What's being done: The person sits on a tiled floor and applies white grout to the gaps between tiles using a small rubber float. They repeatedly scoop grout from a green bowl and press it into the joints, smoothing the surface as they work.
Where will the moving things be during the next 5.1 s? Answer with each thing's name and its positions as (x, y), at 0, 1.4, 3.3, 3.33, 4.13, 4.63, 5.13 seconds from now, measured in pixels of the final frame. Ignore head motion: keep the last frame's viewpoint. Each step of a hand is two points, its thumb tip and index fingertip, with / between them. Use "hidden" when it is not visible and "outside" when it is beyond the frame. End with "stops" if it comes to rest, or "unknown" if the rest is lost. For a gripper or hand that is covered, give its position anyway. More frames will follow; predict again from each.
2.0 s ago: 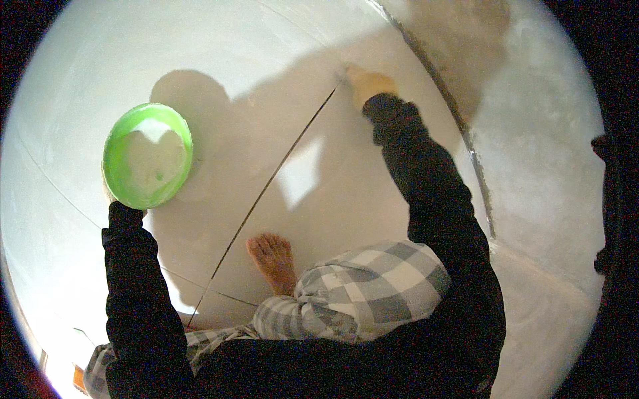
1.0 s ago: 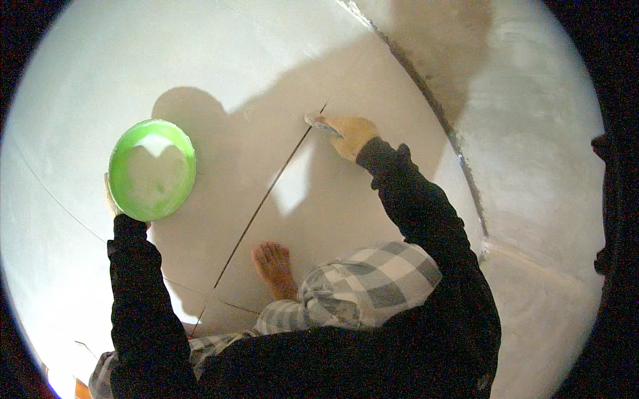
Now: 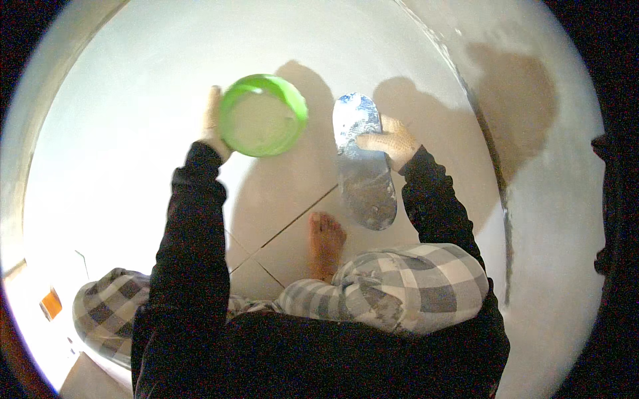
green plastic bowl: (263, 116) (288, 125) (320, 112) (319, 111) (322, 117) (295, 116) (261, 127)
blue rubber flip-flop: (363, 160) (378, 159) (371, 136) (373, 135) (379, 87) (369, 161) (442, 143)
left hand: (212, 87)/(246, 91) (239, 94)/(267, 97) (301, 70)/(296, 82) (299, 69)/(294, 82) (303, 74)/(301, 80) (247, 95)/(261, 92) (196, 107)/(231, 109)
right hand: (357, 137)/(352, 127) (388, 160)/(382, 145) (353, 134)/(347, 123) (349, 132)/(342, 121) (335, 109)/(341, 106) (358, 151)/(344, 138) (435, 118)/(443, 113)

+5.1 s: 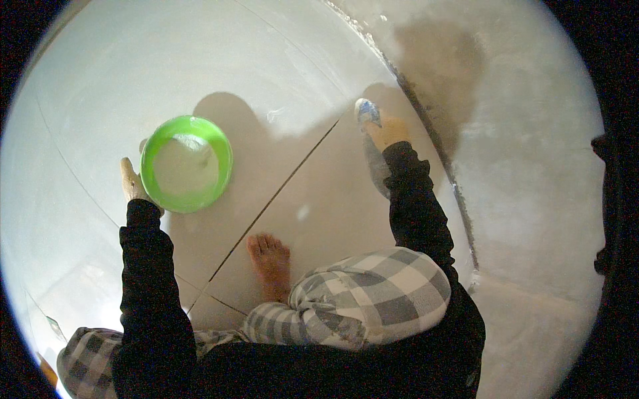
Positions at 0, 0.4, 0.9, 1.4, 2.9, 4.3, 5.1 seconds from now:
green plastic bowl: (187, 165) (180, 176) (181, 174) (183, 173) (180, 168) (297, 48) (300, 37)
blue rubber flip-flop: (374, 145) (358, 146) (327, 138) (339, 115) (372, 197) (364, 131) (366, 109)
left hand: (122, 160)/(157, 151) (119, 169)/(151, 162) (121, 167)/(152, 155) (122, 165)/(148, 153) (120, 162)/(156, 163) (275, 20)/(287, 33) (276, 8)/(285, 19)
right hand: (363, 121)/(373, 112) (345, 119)/(356, 118) (323, 151)/(323, 142) (349, 117)/(344, 110) (365, 167)/(376, 160) (354, 132)/(348, 116) (371, 113)/(368, 105)

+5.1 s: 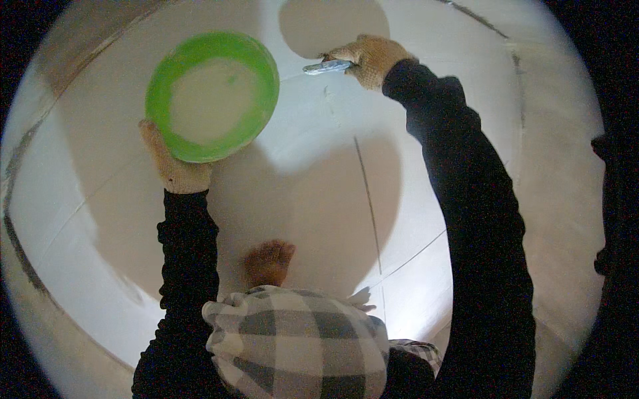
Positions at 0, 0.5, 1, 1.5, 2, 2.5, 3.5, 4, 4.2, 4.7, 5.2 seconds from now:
green plastic bowl: (213, 97) (241, 108) (282, 126) (285, 114) (270, 123) (286, 121) (244, 106) (241, 105) (237, 104) (229, 110) (229, 113)
blue rubber flip-flop: (343, 66) (390, 184) (385, 185) (374, 199) (384, 126) (320, 116) (403, 170) (353, 143) (368, 177) (341, 246) (401, 148)
left hand: (154, 123)/(172, 105) (184, 124)/(200, 104) (239, 120)/(238, 98) (256, 118)/(245, 84) (230, 123)/(217, 87) (271, 82)/(272, 71) (193, 95)/(206, 81) (211, 110)/(196, 78) (208, 111)/(195, 76) (165, 90)/(187, 81) (199, 105)/(196, 91)
right hand: (354, 68)/(338, 58) (373, 183)/(363, 178) (380, 174)/(381, 141) (370, 201)/(356, 178) (387, 136)/(380, 113) (345, 124)/(305, 112) (400, 147)/(392, 131) (348, 149)/(343, 129) (373, 180)/(353, 159) (325, 247)/(315, 234) (387, 111)/(399, 104)

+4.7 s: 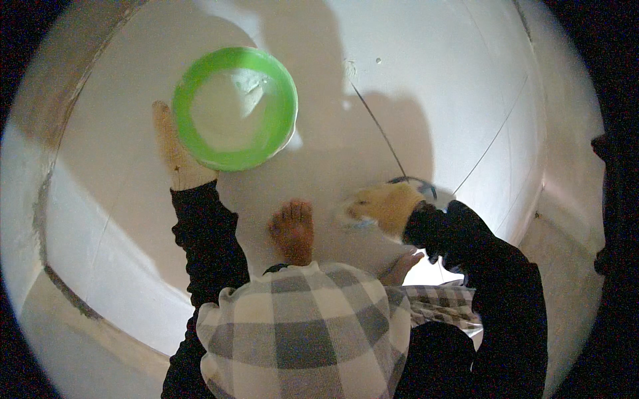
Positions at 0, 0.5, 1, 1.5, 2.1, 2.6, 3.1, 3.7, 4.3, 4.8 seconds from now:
green plastic bowl: (235, 109) (236, 112) (235, 110) (234, 109) (233, 107) (232, 108) (252, 110) (278, 126) (263, 104) (254, 108)
blue rubber flip-flop: (379, 208) (415, 97) (366, 72) (410, 125) (357, 38) (396, 131) (397, 130) (279, 102) (397, 138) (367, 116)
left hand: (168, 113)/(186, 97) (206, 114)/(198, 103) (203, 110)/(194, 99) (211, 114)/(195, 98) (210, 111)/(192, 92) (160, 112)/(180, 100) (195, 108)/(205, 90) (244, 111)/(244, 93) (229, 120)/(219, 93) (221, 124)/(206, 102)
right hand: (364, 212)/(352, 202) (390, 64)/(400, 54) (375, 70)/(346, 62) (394, 97)/(383, 82) (366, 31)/(338, 25) (396, 126)/(375, 121) (396, 136)/(386, 122) (304, 121)/(290, 110) (390, 122)/(379, 109) (372, 125)/(365, 104)

